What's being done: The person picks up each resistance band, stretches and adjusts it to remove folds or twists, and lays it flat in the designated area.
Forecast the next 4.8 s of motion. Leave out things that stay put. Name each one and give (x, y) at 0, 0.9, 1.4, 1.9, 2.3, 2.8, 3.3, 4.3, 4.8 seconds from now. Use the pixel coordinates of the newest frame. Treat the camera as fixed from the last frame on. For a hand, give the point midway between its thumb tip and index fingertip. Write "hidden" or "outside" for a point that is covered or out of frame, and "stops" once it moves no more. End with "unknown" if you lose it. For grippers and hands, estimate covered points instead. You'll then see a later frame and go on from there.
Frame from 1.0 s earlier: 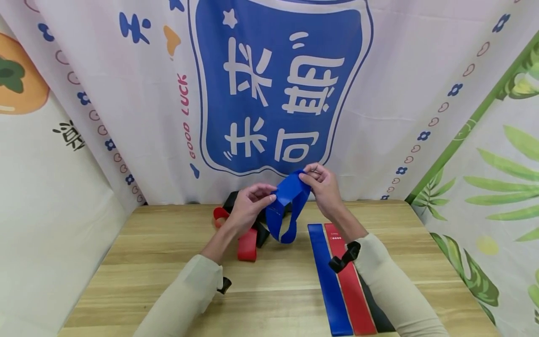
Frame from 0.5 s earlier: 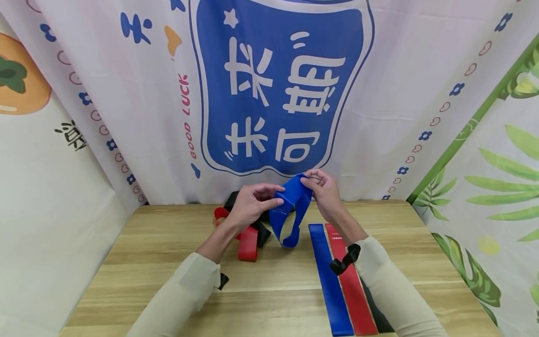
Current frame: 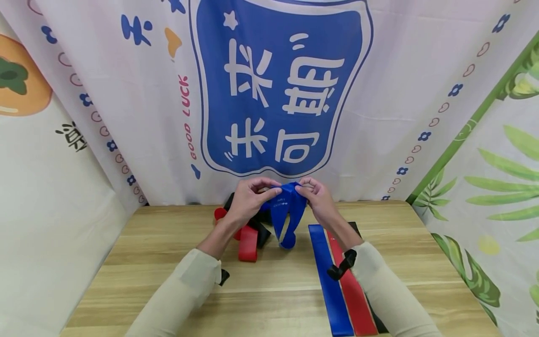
blue resistance band: (287, 206) (283, 207) (273, 204) (269, 204) (261, 204) (255, 203) (254, 205) (260, 205) (261, 207)
left hand: (272, 188) (266, 171) (255, 164) (243, 162) (229, 159) (215, 160) (209, 165) (209, 174) (212, 176)
right hand: (290, 186) (280, 199) (274, 222) (276, 231) (276, 235) (279, 238) (284, 232) (296, 221) (298, 222)

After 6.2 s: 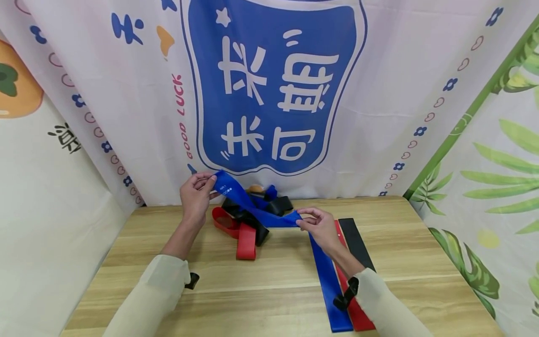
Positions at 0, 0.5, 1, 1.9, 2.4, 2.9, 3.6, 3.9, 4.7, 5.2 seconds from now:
blue resistance band: (253, 210) (257, 208) (263, 207) (273, 224) (284, 236) (296, 248) (307, 261) (308, 264) (308, 269) (308, 270)
left hand: (207, 176) (208, 176) (211, 177) (231, 180) (250, 188) (268, 200) (288, 212) (288, 216) (292, 221) (291, 222)
right hand: (289, 216) (293, 218) (300, 225) (301, 250) (301, 276) (307, 300) (308, 318) (310, 319) (311, 321) (312, 323)

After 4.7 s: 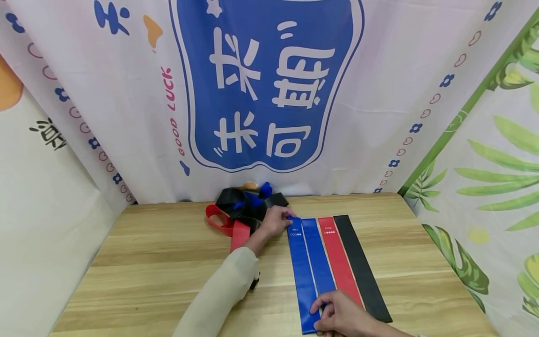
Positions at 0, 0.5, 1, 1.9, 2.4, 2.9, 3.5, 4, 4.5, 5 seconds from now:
left hand: (286, 218) (286, 220) (290, 215) (247, 202) (219, 203) (202, 201) (204, 203) (205, 210) (197, 207) (196, 204)
right hand: (305, 320) (307, 322) (306, 311) (290, 256) (268, 246) (250, 244) (239, 246) (240, 248) (245, 247) (250, 247)

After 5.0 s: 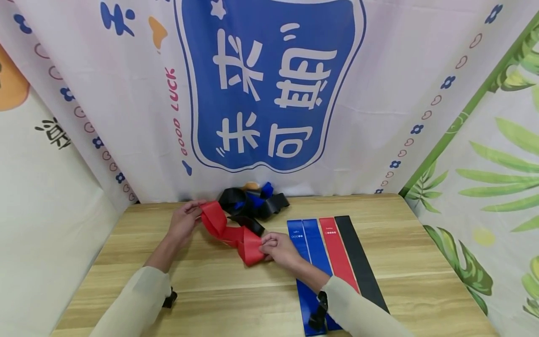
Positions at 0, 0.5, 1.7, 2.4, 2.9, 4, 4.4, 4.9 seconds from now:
red resistance band: (232, 234) (235, 235) (237, 236) (246, 235) (254, 232) (260, 231) (262, 225) (263, 222)
left hand: (198, 204) (199, 204) (209, 199) (219, 197) (224, 202) (222, 219) (227, 212) (228, 215)
right hand: (252, 246) (256, 245) (258, 245) (271, 237) (281, 227) (291, 216) (294, 214) (296, 213)

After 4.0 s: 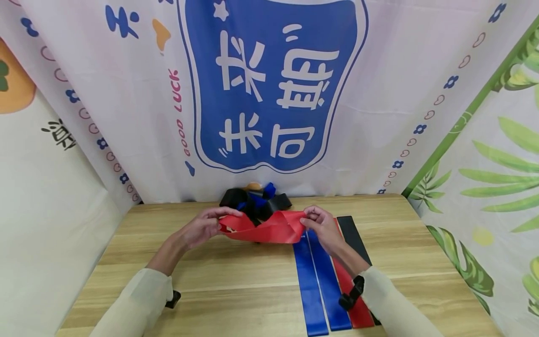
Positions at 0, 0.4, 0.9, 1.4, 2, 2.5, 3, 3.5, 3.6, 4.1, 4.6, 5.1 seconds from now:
red resistance band: (263, 231) (264, 225) (265, 222) (267, 226) (267, 223) (268, 218) (268, 219) (268, 221) (268, 221) (270, 223) (269, 221) (268, 215)
left hand: (224, 219) (230, 212) (231, 215) (231, 224) (238, 222) (239, 218) (240, 218) (242, 220) (243, 218) (244, 201) (249, 191) (250, 184)
right hand: (294, 216) (296, 214) (299, 213) (302, 211) (300, 210) (299, 211) (296, 213) (292, 217) (290, 219) (282, 224) (275, 231) (269, 234)

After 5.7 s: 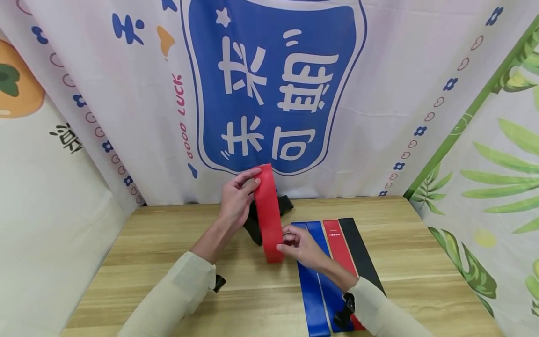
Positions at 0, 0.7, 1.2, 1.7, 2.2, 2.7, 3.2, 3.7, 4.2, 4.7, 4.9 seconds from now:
red resistance band: (269, 213) (266, 211) (266, 211) (269, 214) (273, 219) (279, 232) (281, 244) (283, 257) (283, 267) (286, 273) (286, 274)
left hand: (252, 173) (246, 166) (245, 165) (250, 166) (255, 171) (259, 184) (265, 196) (270, 209) (273, 220) (274, 225) (273, 226)
right hand: (269, 241) (271, 254) (275, 248) (276, 257) (279, 263) (283, 268) (280, 270) (279, 288) (279, 298) (281, 304) (281, 306)

